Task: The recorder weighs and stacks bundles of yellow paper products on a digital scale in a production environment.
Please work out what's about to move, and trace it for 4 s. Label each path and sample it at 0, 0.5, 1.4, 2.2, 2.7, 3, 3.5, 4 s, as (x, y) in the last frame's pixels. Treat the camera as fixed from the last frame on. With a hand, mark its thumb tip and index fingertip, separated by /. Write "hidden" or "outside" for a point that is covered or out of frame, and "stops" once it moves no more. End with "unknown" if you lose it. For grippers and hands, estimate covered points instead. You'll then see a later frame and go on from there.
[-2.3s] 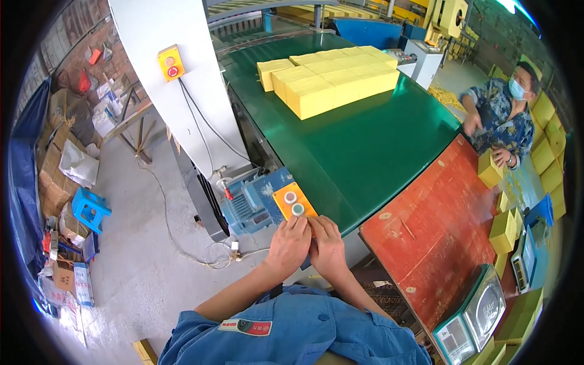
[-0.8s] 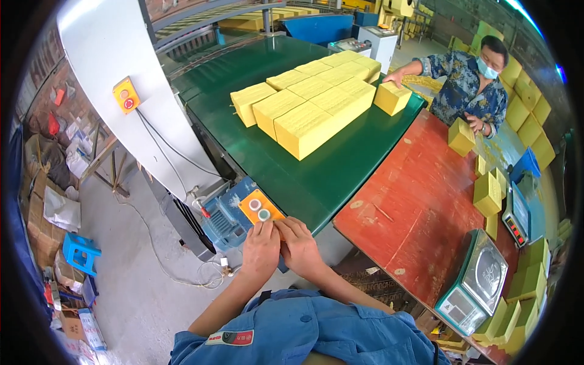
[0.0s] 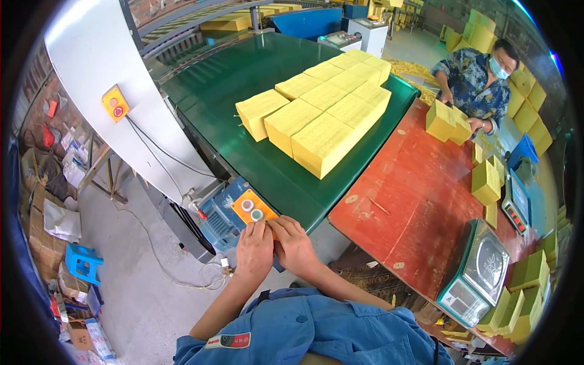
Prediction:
yellow paper bundle: (323, 146) (323, 146) (363, 165) (392, 232) (387, 249) (423, 276) (505, 256) (500, 261)
left hand: (269, 238)/(269, 229) (268, 240)/(268, 228) (345, 187)/(349, 172) (377, 249)/(376, 225) (387, 256)/(396, 230) (410, 265)/(410, 245) (484, 254)/(483, 258) (431, 222)/(427, 218)
right hand: (277, 242)/(271, 221) (274, 241)/(270, 221) (350, 209)/(355, 188) (392, 257)/(410, 233) (388, 281)/(378, 273) (434, 308)/(426, 293) (514, 269)/(517, 257) (508, 272)/(513, 259)

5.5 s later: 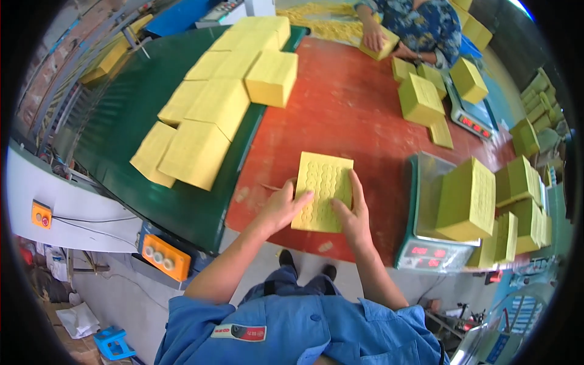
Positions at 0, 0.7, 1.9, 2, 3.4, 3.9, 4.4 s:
yellow paper bundle: (467, 201) (467, 201) (467, 201) (467, 201) (454, 222) (454, 214) (468, 215)
yellow paper bundle: (323, 193) (355, 249) (525, 212) (524, 209) (502, 194) (506, 189) (525, 212)
left hand: (310, 195)/(299, 187) (337, 254)/(327, 236) (518, 186)/(491, 171) (518, 183)/(490, 171) (465, 182)/(458, 168) (463, 181)/(455, 165) (443, 224)/(434, 192)
right hand: (335, 203)/(350, 173) (362, 252)/(378, 220) (531, 209)/(513, 186) (529, 204)/(510, 184) (500, 203)/(485, 186) (494, 192)/(478, 174) (502, 223)/(493, 206)

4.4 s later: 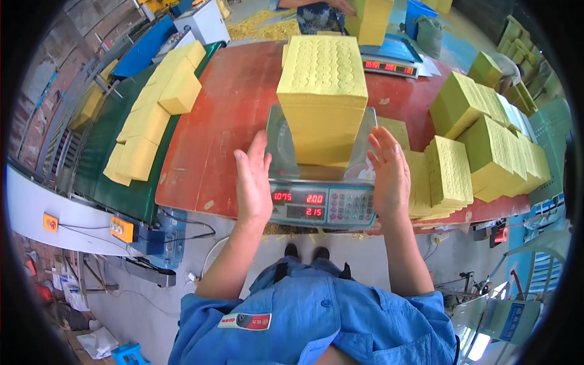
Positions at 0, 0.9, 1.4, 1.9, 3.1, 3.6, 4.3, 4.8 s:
thin bunch of yellow paper sheets: hidden hidden hidden (322, 58) (350, 113) (460, 161) (454, 169) (456, 169)
left hand: (232, 152)/(261, 133) (240, 146)/(269, 132) (307, 105)/(311, 80) (312, 100)/(315, 87) (310, 169)/(325, 156) (431, 173)/(428, 179) (440, 181)/(432, 187) (441, 187)/(433, 188)
right hand: (395, 144)/(379, 130) (385, 175)/(371, 159) (365, 125)/(370, 107) (358, 103)/(359, 92) (381, 147)/(383, 130) (466, 186)/(467, 175) (468, 185)/(469, 173) (475, 181)/(478, 167)

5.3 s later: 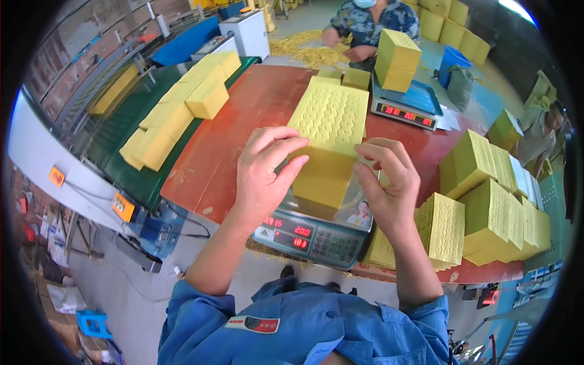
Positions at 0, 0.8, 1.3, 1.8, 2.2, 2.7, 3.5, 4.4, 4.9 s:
yellow paper bundle: (321, 188) (321, 188) (321, 188) (321, 188) (321, 188) (321, 188) (321, 188) (313, 204) (323, 215)
yellow paper bundle: (328, 137) (328, 137) (328, 137) (328, 137) (328, 137) (328, 137) (328, 137) (315, 153) (312, 164)
thin bunch of yellow paper sheets: hidden (331, 121) (333, 159) (446, 216) (438, 224) (447, 223) stops
left hand: (299, 156)/(300, 143) (294, 146)/(293, 142) (282, 176)/(281, 157) (427, 230)/(429, 219) (423, 237)/(425, 231) (422, 248)/(426, 242) (266, 150)/(266, 144) (287, 128)/(303, 136) (284, 143)/(303, 148)
right hand: (362, 170)/(364, 156) (358, 158)/(358, 155) (358, 201)/(360, 198) (460, 250)/(466, 244) (454, 251)/(458, 245) (445, 253)/(449, 246) (352, 182)/(348, 163) (337, 201)/(343, 189) (333, 226)/(322, 221)

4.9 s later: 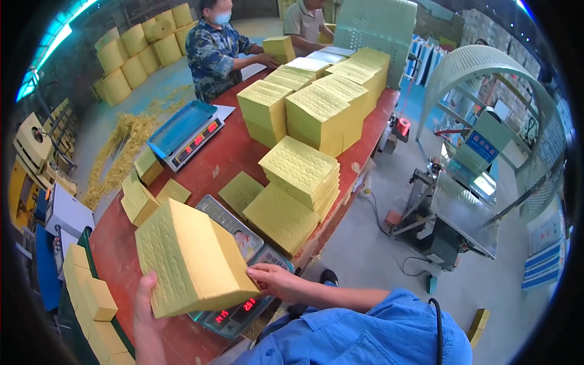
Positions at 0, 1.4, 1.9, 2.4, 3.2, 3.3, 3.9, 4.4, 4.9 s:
yellow paper bundle: (184, 260) (395, 172) (346, 183) (339, 188) (354, 165) (353, 168) (342, 182) (342, 181) (340, 189)
left hand: (150, 277)/(165, 261) (397, 156)/(381, 149) (361, 168)/(348, 172) (356, 170)/(341, 172) (361, 160)/(328, 161) (361, 163)/(329, 165) (355, 178)/(340, 186) (342, 182)/(342, 183) (360, 165)/(348, 169)
right hand: (248, 270)/(242, 275) (381, 166)/(372, 174) (365, 169)/(357, 182) (359, 177)/(355, 191) (337, 63)/(334, 58) (358, 77)/(354, 74) (374, 173)/(364, 169) (364, 166)/(357, 173) (361, 180)/(354, 191)

